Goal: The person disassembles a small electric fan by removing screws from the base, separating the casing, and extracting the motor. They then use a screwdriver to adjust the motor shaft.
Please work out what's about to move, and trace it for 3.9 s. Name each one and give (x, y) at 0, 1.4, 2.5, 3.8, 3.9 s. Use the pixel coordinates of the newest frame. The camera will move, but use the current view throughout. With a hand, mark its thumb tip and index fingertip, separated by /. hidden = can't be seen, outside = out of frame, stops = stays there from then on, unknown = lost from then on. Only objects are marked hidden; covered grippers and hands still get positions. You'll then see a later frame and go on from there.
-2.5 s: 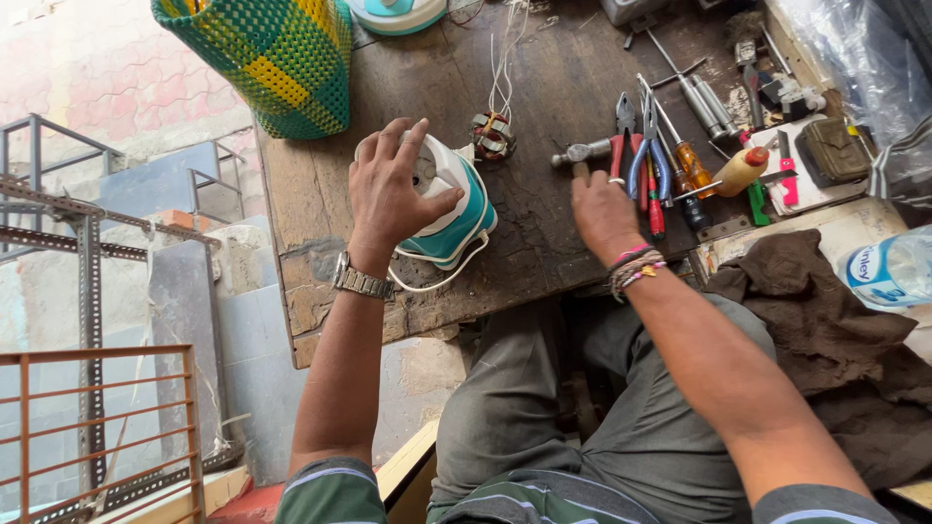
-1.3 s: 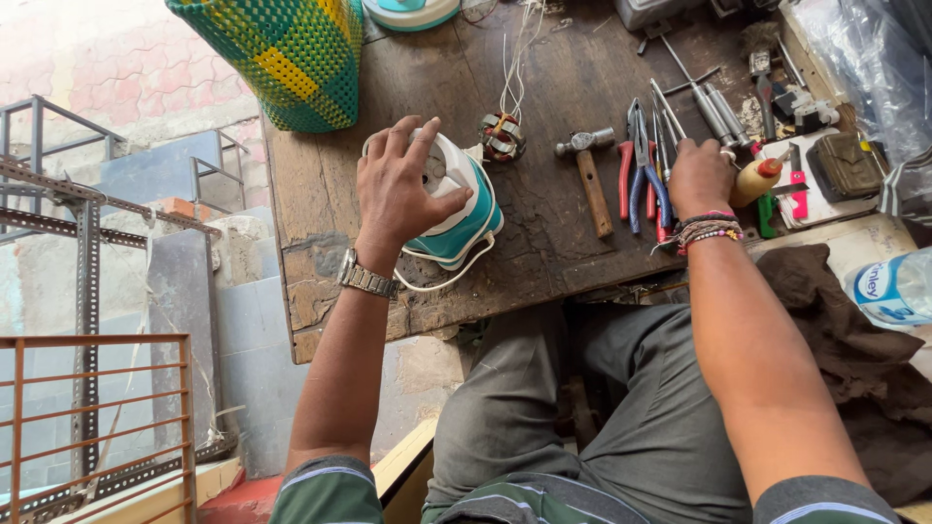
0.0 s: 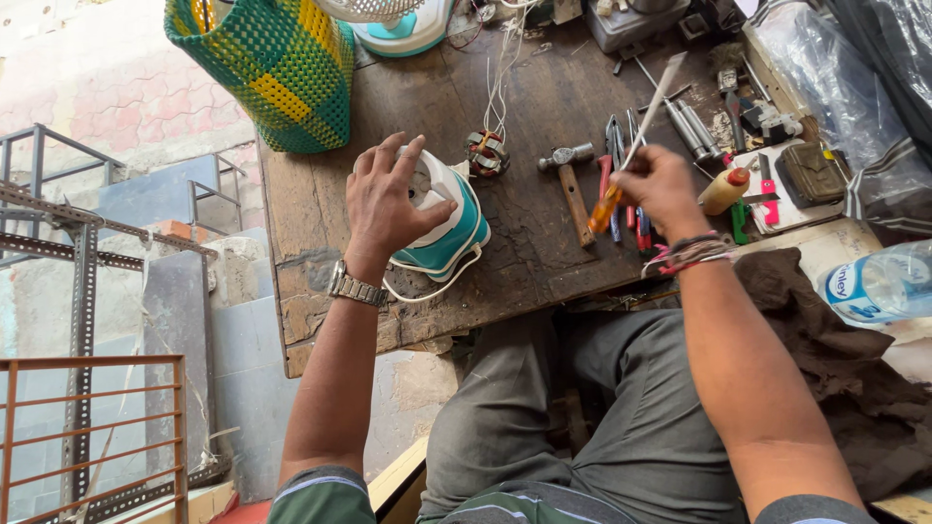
teal and white mixer base with power cord: (438, 218) (432, 201) (462, 173) (498, 201) (499, 200)
orange-handled screwdriver: (628, 160) (588, 199) (588, 199) (595, 198) (595, 194)
left hand: (448, 208)/(419, 140) (429, 234)/(369, 182) (396, 196)/(398, 188) (588, 284)/(600, 239) (568, 282)/(570, 251)
right hand: (616, 176)/(620, 161) (544, 233)/(544, 213) (505, 214)/(533, 136) (597, 228)/(601, 210) (593, 214)/(598, 200)

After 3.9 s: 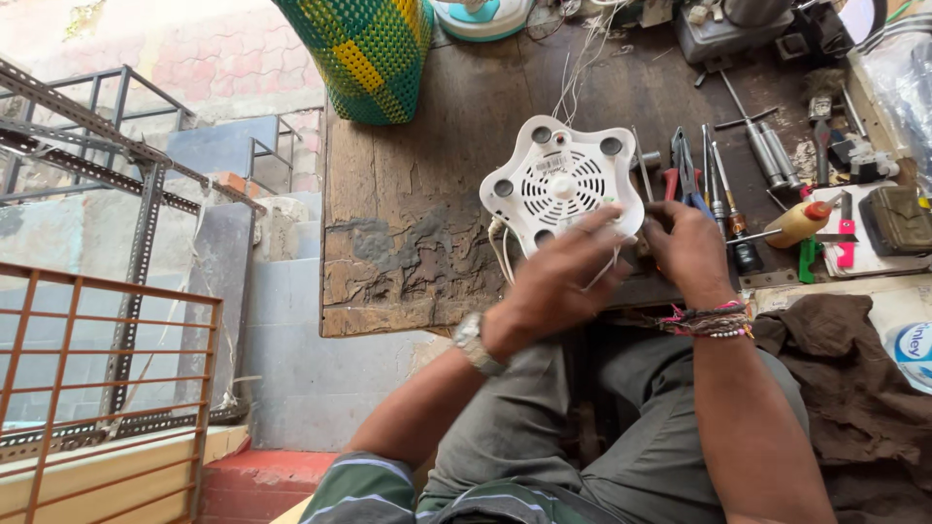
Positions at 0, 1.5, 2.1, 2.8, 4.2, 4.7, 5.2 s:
orange-handled screwdriver: (650, 201) (672, 198) (701, 165) (738, 49) (689, 42) (679, 59) (673, 53)
left hand: (618, 276)/(624, 245) (624, 255)/(612, 171) (636, 204)/(622, 122) (647, 205)/(660, 135) (657, 145)/(656, 136) (656, 147)/(651, 144) (655, 156)/(654, 135)
right hand: (644, 219)/(650, 208) (677, 231)/(706, 212) (677, 170)/(708, 152) (720, 47)/outside (659, 32)/outside (655, 36)/outside (658, 17)/outside

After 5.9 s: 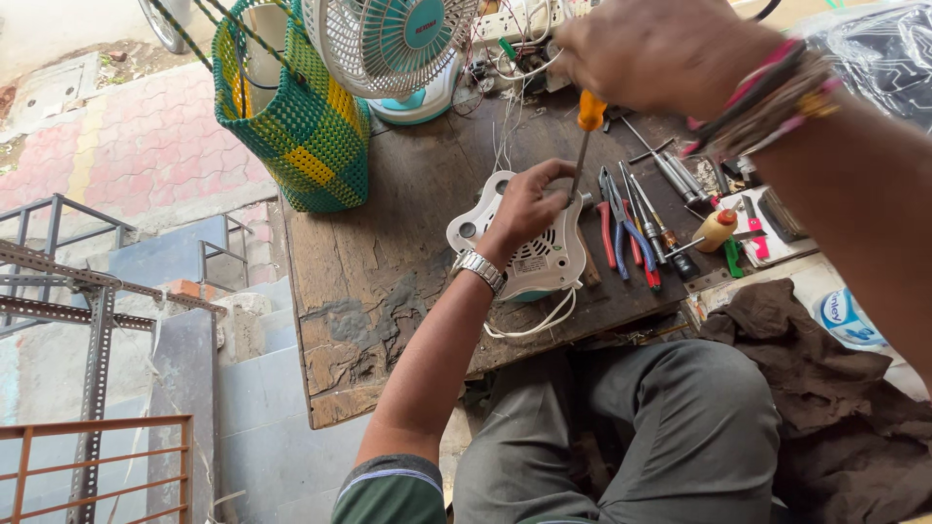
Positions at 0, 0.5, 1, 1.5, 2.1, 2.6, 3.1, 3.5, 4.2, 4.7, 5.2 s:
orange-handled screwdriver: (590, 116) (578, 115) (622, 145) (613, 158) (595, 164) (601, 168) (596, 171) (606, 161) (639, 172) (635, 179) (629, 178)
left hand: (559, 200)/(576, 175) (573, 201)/(584, 175) (589, 227)/(597, 185) (597, 239)/(602, 224) (594, 238)/(602, 224) (594, 236)/(600, 224) (587, 255)/(586, 194) (510, 315)/(510, 259) (590, 289)/(580, 218) (588, 282)/(601, 240) (586, 281)/(599, 240)
right hand: (581, 74)/(588, 56) (576, 94)/(567, 37) (625, 138)/(627, 66) (611, 155)/(601, 78) (587, 166)/(577, 138) (559, 150)/(586, 102) (574, 141)/(585, 116) (592, 156)/(581, 94) (628, 160)/(637, 91) (619, 169)/(628, 104) (626, 183)/(627, 145)

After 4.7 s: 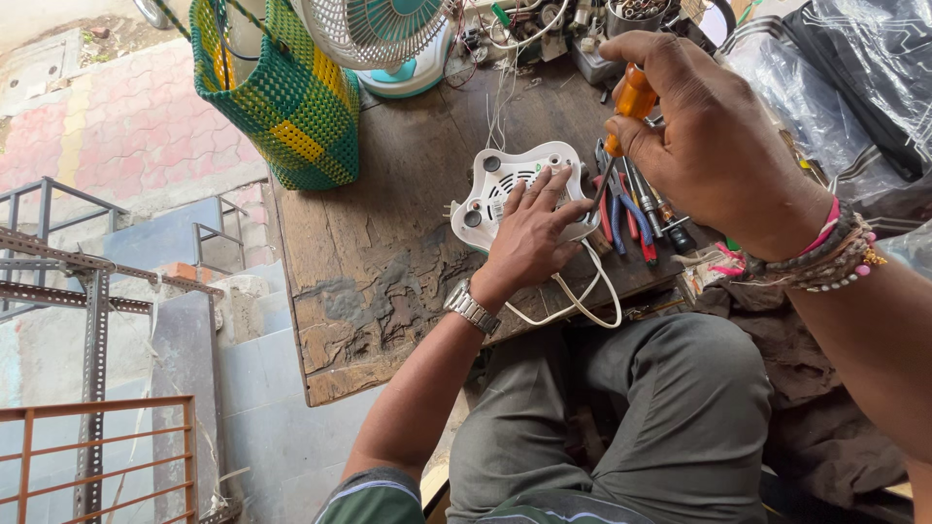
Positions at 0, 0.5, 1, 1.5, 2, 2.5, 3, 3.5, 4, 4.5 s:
teal and white mixer base with power cord: (524, 205) (525, 205) (530, 204) (514, 216) stops
orange-handled screwdriver: (620, 131) (616, 134) (621, 140) (627, 99) (607, 167) (607, 164) (604, 184) (597, 183) (600, 188) (597, 174)
left hand: (580, 249)/(592, 206) (578, 249)/(590, 206) (519, 289)/(528, 217) (558, 265)/(524, 257) (569, 266)/(587, 219) (569, 264)/(583, 221) stops
right hand: (605, 122)/(611, 49) (613, 139)/(615, 100) (613, 119)/(647, 92) (626, 79)/(653, 37) (593, 173)/(585, 114) (580, 183)/(594, 130) (586, 166)/(627, 140) (576, 173)/(615, 142) (588, 174)/(647, 141) (584, 160)/(607, 134)

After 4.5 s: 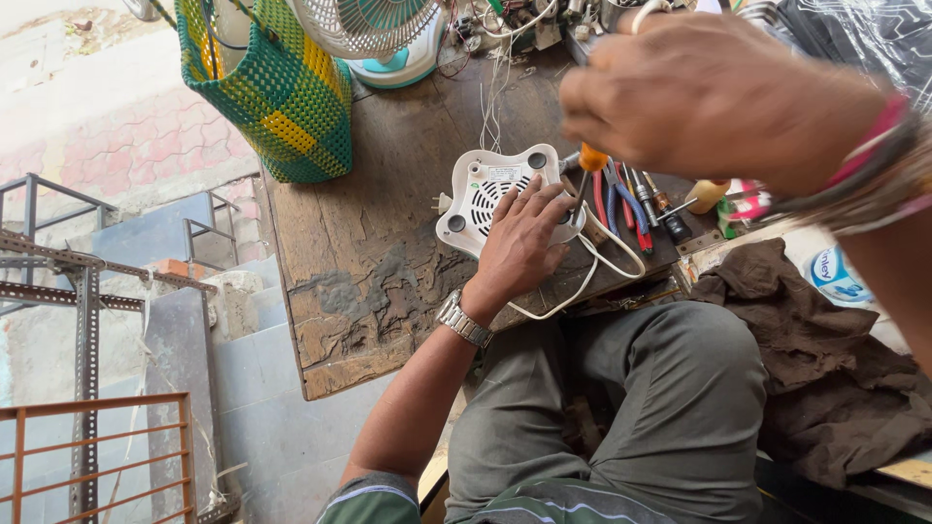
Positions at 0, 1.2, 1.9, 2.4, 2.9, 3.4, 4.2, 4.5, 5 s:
teal and white mixer base with power cord: (510, 208) (504, 204) (492, 205) (478, 199) (495, 217) (492, 216) (497, 213) (505, 210) (507, 211)
orange-handled screwdriver: (593, 159) (566, 168) (512, 211) (493, 229) (498, 232) (491, 243) (519, 236) (671, 157) (641, 174)
left hand: (562, 251)/(576, 202) (516, 286)/(512, 231) (515, 285)/(514, 261) (510, 283)/(510, 242) (513, 286)/(506, 241) (513, 289)/(510, 241) (521, 289)/(512, 244) (522, 287)/(510, 248) (524, 286)/(511, 252)
right hand: (579, 144)/(603, 118) (554, 178)/(557, 121) (495, 227)/(491, 180) (487, 254)/(469, 210) (494, 207)/(509, 179) (473, 237)/(448, 212) (521, 245)/(482, 218) (735, 144)/(735, 116) (650, 195)/(644, 189)

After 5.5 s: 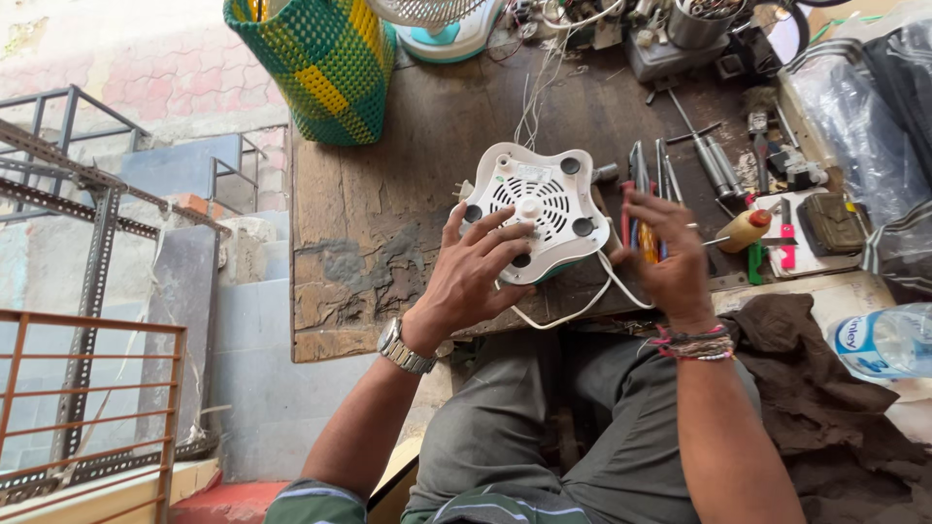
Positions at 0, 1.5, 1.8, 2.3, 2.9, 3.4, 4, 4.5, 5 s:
orange-handled screwdriver: (645, 226) (645, 226) (645, 226) (645, 226) (645, 216) (648, 209) (667, 193) (687, 219) (664, 200)
left hand: (531, 293)/(529, 251) (586, 234)/(596, 226) (587, 243)/(597, 224) (598, 237)/(600, 229) (593, 239)/(595, 227) (586, 234)/(591, 221) (588, 228)/(597, 219) (596, 241)/(598, 230) (591, 244)/(596, 233)
right hand: (610, 253)/(627, 207) (673, 201)/(680, 193) (662, 238)/(676, 224) (650, 249)/(676, 233) (653, 247)/(675, 236) (651, 242)/(682, 224) (678, 209)/(696, 192) (696, 204)/(720, 182) (635, 207)/(652, 190)

